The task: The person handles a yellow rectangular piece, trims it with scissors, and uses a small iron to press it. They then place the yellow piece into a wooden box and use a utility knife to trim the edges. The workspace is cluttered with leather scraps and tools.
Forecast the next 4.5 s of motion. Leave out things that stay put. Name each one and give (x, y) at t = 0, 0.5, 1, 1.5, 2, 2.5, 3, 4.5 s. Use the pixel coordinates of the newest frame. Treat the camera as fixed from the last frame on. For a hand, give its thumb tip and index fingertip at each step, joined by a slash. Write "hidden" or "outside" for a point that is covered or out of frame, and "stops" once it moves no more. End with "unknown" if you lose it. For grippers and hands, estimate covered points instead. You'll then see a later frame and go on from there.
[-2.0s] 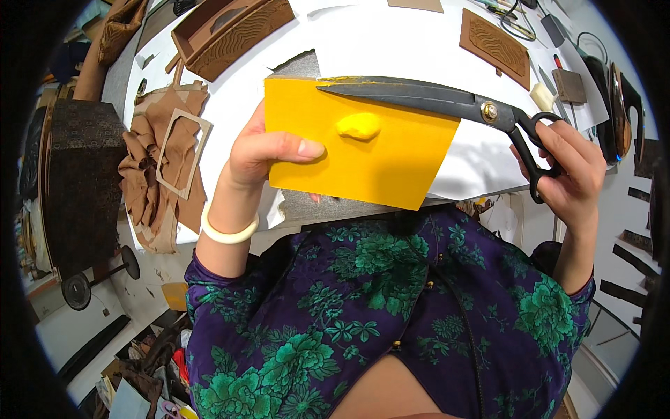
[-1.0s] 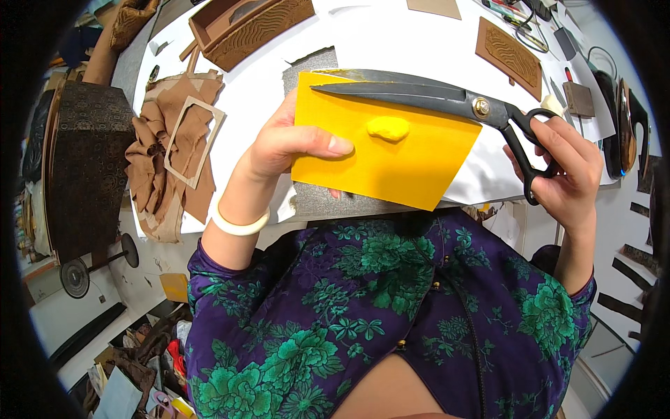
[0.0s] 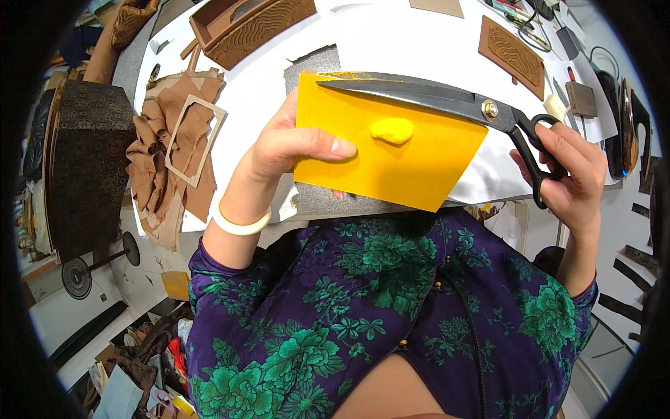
yellow rectangular board with pull tab: (387, 145) (389, 145) (391, 146) (388, 139) (368, 110) (413, 105) (413, 105) (379, 98)
large black tailor scissors: (473, 107) (477, 105) (467, 102) (521, 61) (545, 112) (577, 225) (572, 234) (458, 34)
left hand: (341, 151)/(379, 101) (343, 151)/(377, 102) (351, 152)/(383, 99) (348, 148)/(381, 108) (350, 82)/(360, 85) (404, 64)/(405, 31) (611, 232)/(607, 210) (352, 137)/(353, 62)
right hand: (521, 156)/(531, 122) (523, 157)/(532, 123) (518, 152)/(526, 118) (530, 136)/(553, 108) (551, 167)/(577, 153) (563, 253)/(590, 245) (555, 262)/(577, 259) (484, 63)/(489, 51)

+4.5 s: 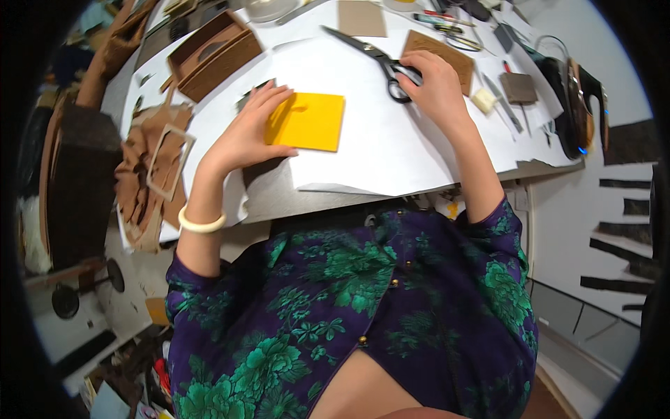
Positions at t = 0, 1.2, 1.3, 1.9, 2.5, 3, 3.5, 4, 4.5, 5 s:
yellow rectangular board with pull tab: (305, 122) (356, 147) (357, 147) (332, 140) (247, 139) (248, 137) (260, 136) (265, 137) (267, 138) (281, 137)
large black tailor scissors: (375, 53) (373, 50) (373, 50) (365, 54) (375, 59) (417, 129) (384, 135) (385, 133) (387, 132) (382, 127)
left hand: (290, 158)/(286, 94) (352, 201)/(317, 110) (352, 203)/(317, 109) (341, 191)/(282, 115) (295, 177)/(194, 148) (293, 175)/(195, 143) (305, 176)/(210, 139) (308, 176)/(213, 139) (311, 178)/(215, 139) (318, 179)/(224, 138)
right hand: (401, 75)/(406, 63) (401, 77)/(392, 60) (420, 63)/(411, 46) (397, 78)/(397, 63) (404, 97)/(406, 74) (433, 186)/(452, 146) (420, 187)/(434, 150) (433, 187)/(436, 149) (419, 180)/(434, 146) (429, 181)/(432, 143)

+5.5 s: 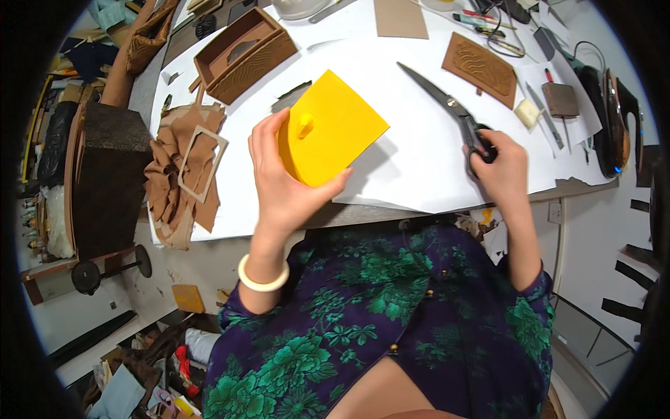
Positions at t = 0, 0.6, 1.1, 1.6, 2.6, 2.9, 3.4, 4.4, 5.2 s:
yellow rectangular board with pull tab: (330, 128) (361, 131) (361, 131) (361, 131) (361, 131) (361, 131) (361, 131) (350, 126) (330, 137)
brown and black cordless iron: (624, 120) (622, 120) (624, 98) (488, 110) (391, 137) (398, 156) (371, 182) (432, 146) (413, 143)
left hand: (343, 170)/(292, 114) (352, 156)/(323, 88) (354, 170)/(334, 113) (362, 164)/(357, 124) (366, 163)/(340, 116) (354, 148)/(325, 109) (306, 123)/(313, 110) (346, 150)/(338, 116) (366, 175)/(345, 113)

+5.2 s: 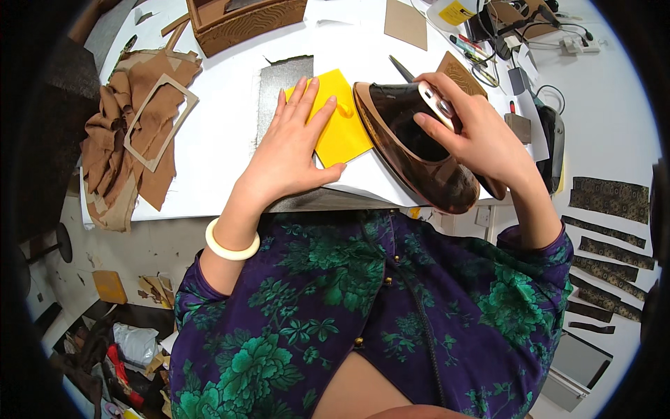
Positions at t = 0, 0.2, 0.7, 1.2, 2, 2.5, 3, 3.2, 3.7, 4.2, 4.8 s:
yellow rectangular board with pull tab: (333, 118) (343, 119) (343, 119) (343, 119) (307, 100) (292, 99) stops
brown and black cordless iron: (422, 144) (410, 118) (507, 73) (580, 153) (569, 156) stops
brown box lid with gold embroidered panel: hidden hidden hidden hidden hidden hidden hidden hidden hidden (38, 153) (28, 189)
black spring clamp with red tips: hidden hidden hidden hidden hidden hidden hidden hidden hidden (45, 127) (30, 160)
black spring clamp with red tips: hidden hidden hidden hidden hidden hidden hidden hidden hidden (27, 179) (25, 221)
black spring clamp with white label: hidden hidden hidden hidden hidden hidden hidden hidden hidden (47, 179) (49, 208)
left hand: (339, 163)/(332, 98) (339, 162)/(325, 95) (345, 161)/(327, 86) (280, 160)/(317, 82) (307, 132)/(299, 71) (203, 103)/(182, 76) (195, 152)/(181, 118) (197, 160)/(184, 127) (177, 147)/(173, 126) (37, 196)/(45, 196) (33, 208)/(36, 203)
right hand: (422, 118)/(423, 85) (404, 88)/(405, 57) (526, 50)/(522, 42) (596, 151)/(597, 154) (505, 117)/(513, 106) (386, 124)/(389, 110) (352, 72)/(353, 55) (293, 66)/(290, 49) (288, 70)/(299, 88) (62, 105)/(76, 91) unknown

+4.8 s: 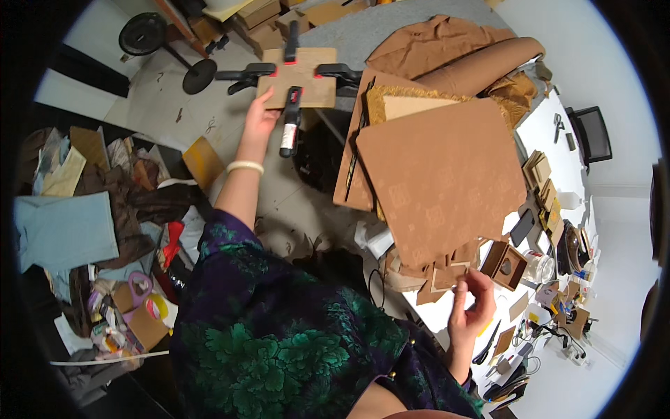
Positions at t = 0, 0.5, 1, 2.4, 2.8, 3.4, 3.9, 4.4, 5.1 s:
brown box lid with gold embroidered panel: (297, 78) (226, 234) (244, 220) (274, 216) (267, 211) (266, 204) (265, 193) (245, 186) (232, 169)
black spring clamp with red tips: (338, 73) (262, 221) (279, 226) hidden hidden hidden hidden hidden hidden
black spring clamp with red tips: (292, 43) (201, 197) (230, 180) (284, 181) (294, 173) hidden hidden hidden hidden
black spring clamp with red tips: (246, 75) (181, 248) (204, 218) (237, 209) (223, 208) (246, 178) hidden hidden hidden
black spring clamp with white label: (290, 122) (240, 276) (245, 258) (264, 243) (258, 239) (256, 222) (256, 222) (266, 211) (276, 195)
left hand: (271, 87)/(273, 83) (208, 251)/(207, 241) (228, 231)/(229, 222) (256, 229)/(253, 216) (247, 223)/(244, 210) (262, 204)/(263, 189) (261, 206)/(259, 198) (242, 197)/(239, 195) (224, 183)/(227, 182)
right hand: (460, 282)/(468, 274) (286, 231)/(275, 195) (286, 236)/(287, 225) (291, 158)/(291, 163) (292, 148)/(299, 153) (229, 179)/(238, 167) (266, 136)/(280, 123) (296, 158)/(306, 147) (270, 208)/(280, 210)

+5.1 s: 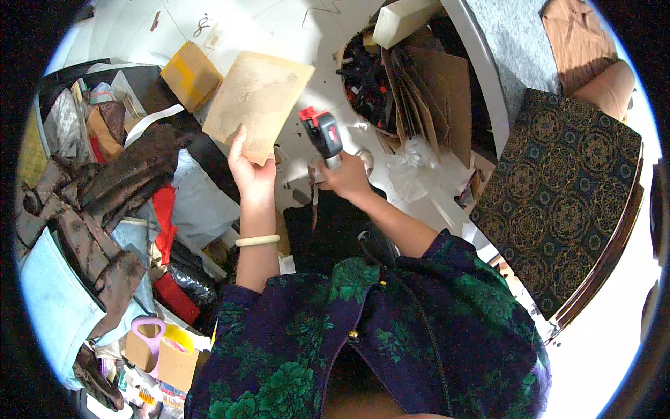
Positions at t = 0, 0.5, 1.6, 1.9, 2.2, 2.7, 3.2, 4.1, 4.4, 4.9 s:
brown box lid with gold embroidered panel: (258, 106) (283, 124) (416, 283) (502, 401) (516, 399) (543, 317) (550, 265) (562, 245) (560, 249) (558, 282)
brown patterned wooden box: hidden hidden (547, 277) (547, 277) (547, 277) (547, 277) (547, 277) (547, 277) (543, 276) (540, 307)
left hand: (241, 129)/(244, 123) (273, 141)/(260, 133) (289, 271)/(319, 209) outside/(502, 376) (531, 409)/(535, 384) (550, 316)/(553, 293) (560, 258)/(559, 239) (573, 232)/(573, 217) (570, 238)/(569, 229) (570, 271)/(567, 268)
right hand: (318, 163)/(330, 163) (342, 86)/(342, 95) (490, 314)/(502, 250) (526, 393)/(565, 355) (517, 409)/(544, 372) (538, 336)/(540, 322) (553, 281)/(547, 274) (562, 264)/(558, 258) (561, 267)/(559, 257) (555, 300)/(557, 288)

